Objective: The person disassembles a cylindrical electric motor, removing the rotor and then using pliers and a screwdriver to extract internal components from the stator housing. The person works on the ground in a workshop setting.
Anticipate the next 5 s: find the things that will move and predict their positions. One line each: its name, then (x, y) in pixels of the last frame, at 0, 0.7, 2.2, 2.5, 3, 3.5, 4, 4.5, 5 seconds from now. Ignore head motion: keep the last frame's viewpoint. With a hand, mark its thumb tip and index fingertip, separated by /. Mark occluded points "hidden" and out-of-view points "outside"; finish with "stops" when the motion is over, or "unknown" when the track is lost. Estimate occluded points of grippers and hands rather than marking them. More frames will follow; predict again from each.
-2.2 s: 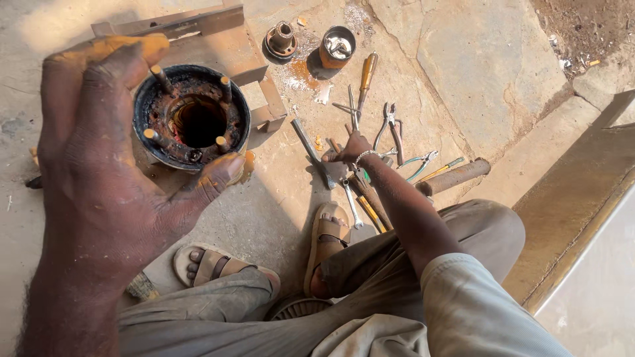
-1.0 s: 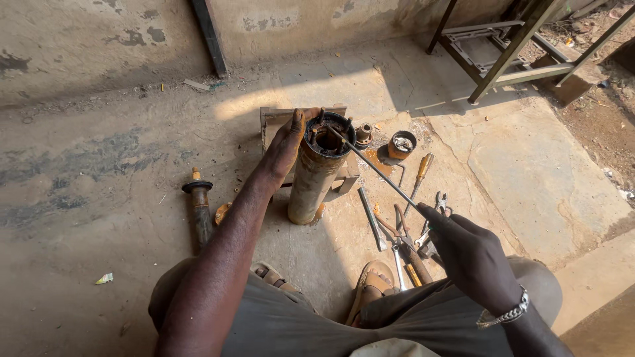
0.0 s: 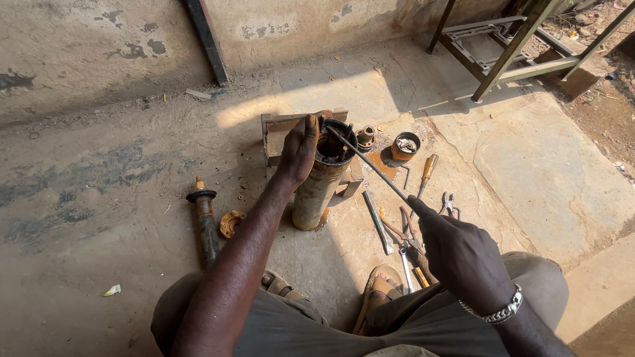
long green-handled screwdriver: (393, 186) (382, 192) (379, 182) (366, 182) (412, 168) (406, 176) (375, 177) (375, 176) (378, 170)
round end plate with four studs: (333, 144) (331, 148) (321, 148) (320, 151) (321, 146) (328, 144) (322, 143) (320, 142) (325, 139)
left hand: (310, 117)/(329, 116) (308, 124)/(325, 120) (276, 121)/(302, 107) (263, 123)/(274, 102) (344, 168)/(303, 130) (319, 182)/(305, 115) (333, 175)/(318, 118) (329, 175)/(302, 102) (314, 154)/(313, 110)
right hand: (422, 230)/(409, 195) (416, 255)/(408, 210) (424, 218)/(407, 187) (400, 211)/(388, 185) (448, 203)/(435, 182) (450, 213)/(437, 183) (416, 223)/(402, 183) (406, 217)/(400, 191) (413, 196)/(400, 179)

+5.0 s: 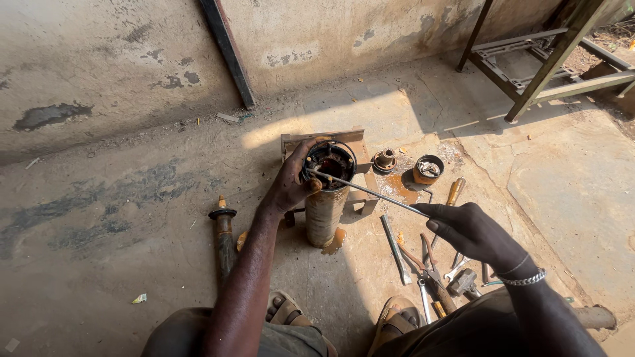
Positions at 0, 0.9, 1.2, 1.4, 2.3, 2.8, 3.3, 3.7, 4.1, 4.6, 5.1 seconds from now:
long green-handled screwdriver: (387, 198) (378, 186) (423, 180) (470, 163) (397, 191) (399, 184) (410, 187) (408, 185) (427, 191) (401, 203) (389, 232)
thin black retaining ring: (330, 165) (331, 166) (332, 163) (334, 165) (328, 163) (334, 167) (341, 167) (342, 168) (333, 182) (323, 176) (333, 159)
left hand: (317, 184)/(322, 137) (300, 145)/(322, 134) (344, 166)/(304, 138) (362, 184)/(308, 153) (292, 146)/(331, 133) (339, 139)/(344, 145) (354, 142)/(357, 149) (354, 139)/(353, 146) (343, 140)/(334, 164) (342, 146)/(326, 151) (353, 171)/(348, 149)
right hand: (423, 228)/(411, 208) (405, 192)/(408, 195) (454, 189)/(464, 192) (485, 180)/(491, 187) (430, 210)/(442, 213) (433, 197)/(447, 205) (440, 204)/(456, 216) (432, 206)/(439, 220) (460, 212)/(471, 228) (435, 231)/(437, 235) (409, 274)/(408, 240)

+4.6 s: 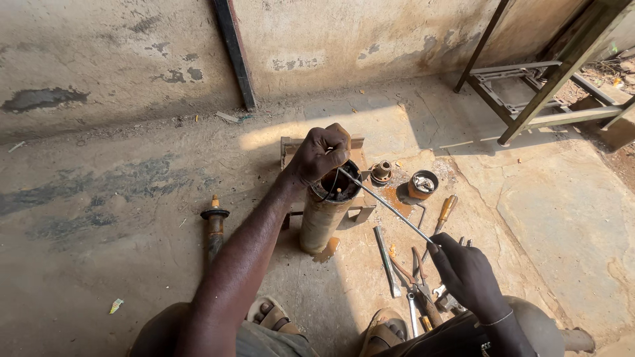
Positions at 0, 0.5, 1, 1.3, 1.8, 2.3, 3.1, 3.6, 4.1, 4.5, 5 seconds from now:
cylindrical stator housing: (323, 216) (328, 215) (328, 214) (328, 213) (329, 214) (328, 220) (333, 207) (325, 211) stops
long green-handled screwdriver: (399, 215) (401, 247) (393, 206) (442, 172) (401, 142) (375, 144) (418, 222) (388, 215) (382, 213) stops
thin black retaining ring: (325, 182) (329, 165) (332, 165) (325, 154) (326, 177) (327, 183) (341, 166) (336, 165) stops
round end plate with four studs: (339, 184) (343, 172) (337, 174) (335, 184) (333, 185) (333, 188) (342, 175) (335, 178) (336, 174) stops
left hand: (345, 154)/(329, 158) (355, 179)/(351, 157) (357, 184)/(327, 142) (335, 167)/(336, 148) (346, 192)/(344, 157) (339, 192)/(338, 162) (364, 201)/(324, 151) (339, 212)/(334, 153) (342, 209)/(334, 149) stops
right hand: (431, 245)/(432, 249) (404, 286)/(405, 253) (411, 239)/(427, 240) (432, 209)/(436, 219) (370, 193)/(364, 175) (342, 208)/(345, 188) (455, 264)/(448, 238) (423, 269)/(410, 227) (413, 269)/(407, 227) (406, 262)/(401, 228) (412, 270)/(406, 235)

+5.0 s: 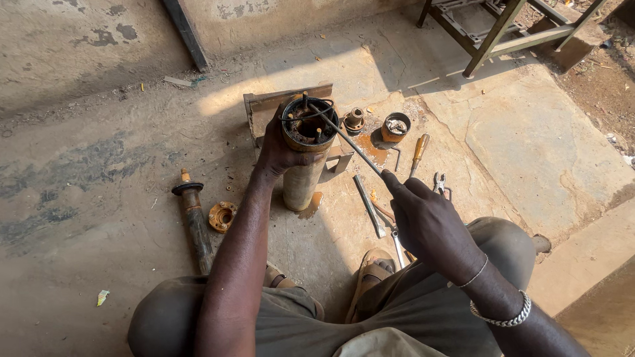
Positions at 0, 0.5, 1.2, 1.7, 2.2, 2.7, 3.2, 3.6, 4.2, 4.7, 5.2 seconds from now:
cylindrical stator housing: (304, 167) (306, 167) (329, 130) (303, 160) (305, 145) (306, 154) (306, 165) (307, 155) (316, 140) (320, 135) (314, 159)
long green-handled screwdriver: (365, 159) (361, 152) (413, 207) (476, 220) stops
thin black retaining ring: (307, 110) (11, 172) hidden hidden hidden hidden hidden hidden hidden hidden hidden
round end plate with four studs: (310, 124) (312, 128) (342, 106) (304, 124) (305, 124) (306, 132) (311, 126) (313, 124) (318, 117) stops
steel chisel with blue paint: (368, 205) (368, 205) (368, 205) (368, 205) (365, 192) (357, 201) (357, 222) (351, 214) (368, 202) (427, 148) (413, 173)
short sledge hammer: hidden hidden hidden (421, 230) (437, 232) stops
left hand: (322, 160)/(303, 101) (325, 162)/(305, 100) (346, 149)/(325, 94) (315, 166)/(286, 82) (324, 138)/(301, 86) (329, 164)/(293, 91) (336, 153)/(302, 91) (338, 150)/(281, 86) (346, 134)/(294, 93) (349, 123)/(297, 88) (345, 139)/(295, 76)
right hand: (398, 208)/(390, 175) (379, 197)/(375, 181) (395, 213)/(401, 217) (408, 217)/(411, 215) (363, 206)/(366, 197) (360, 204)/(366, 203) (386, 192)/(381, 186) (356, 224)/(356, 211) (365, 216)/(371, 203) (413, 158)/(412, 145) (394, 169)/(407, 157)

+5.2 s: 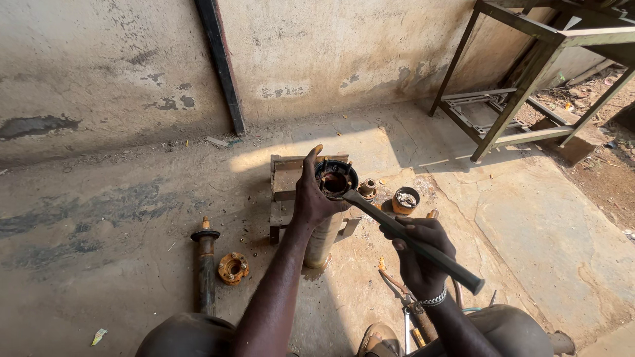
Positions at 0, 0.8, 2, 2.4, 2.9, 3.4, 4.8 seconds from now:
steel chisel with blue paint: (413, 241) (358, 216) (339, 230) (375, 236) (370, 224) (367, 219) (353, 231)
short sledge hammer: (445, 311) (445, 311) (449, 317) (437, 297) (489, 207) (424, 225) (403, 287)
left hand: (354, 204)/(317, 147) (354, 203)/(317, 158) (353, 208)/(345, 217) (378, 213)/(372, 217) (371, 206)/(370, 207) (369, 200)/(367, 202) (368, 217)/(364, 225)
right hand: (397, 236)/(408, 226) (343, 213)/(356, 208) (433, 325)/(441, 306) (430, 297)/(442, 287) (503, 219)/(485, 204) (439, 254)/(427, 229) (410, 306)/(407, 271)

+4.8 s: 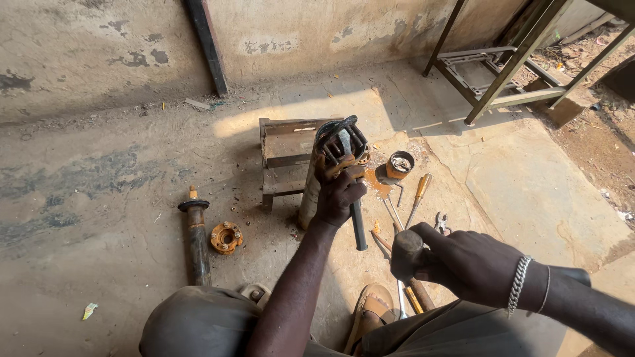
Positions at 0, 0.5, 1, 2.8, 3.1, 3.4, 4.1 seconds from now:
cylindrical stator housing: (319, 178) (319, 178) (319, 178) (319, 178) (319, 178) (319, 178) (332, 169)
round end plate with four studs: (339, 139) (339, 139) (339, 139) (223, 159) (223, 288) (213, 268) hidden
steel chisel with blue paint: (353, 198) (387, 231) (366, 252) hidden hidden hidden hidden
short sledge hammer: (417, 256) (436, 251) (420, 272) (420, 272) (420, 272) (420, 272) hidden
left hand: (368, 183)/(364, 192) (406, 228)/(397, 231) (374, 261)/(370, 257) (214, 144)/(213, 138) (219, 271)/(216, 268) (211, 248)/(215, 243) (341, 181)/(335, 159)
right hand: (417, 272)/(413, 237) (380, 254)/(382, 239) (378, 259)/(380, 253) (379, 215)/(383, 201) (359, 225)/(359, 211) (360, 219)/(364, 205) (373, 178)/(366, 151)

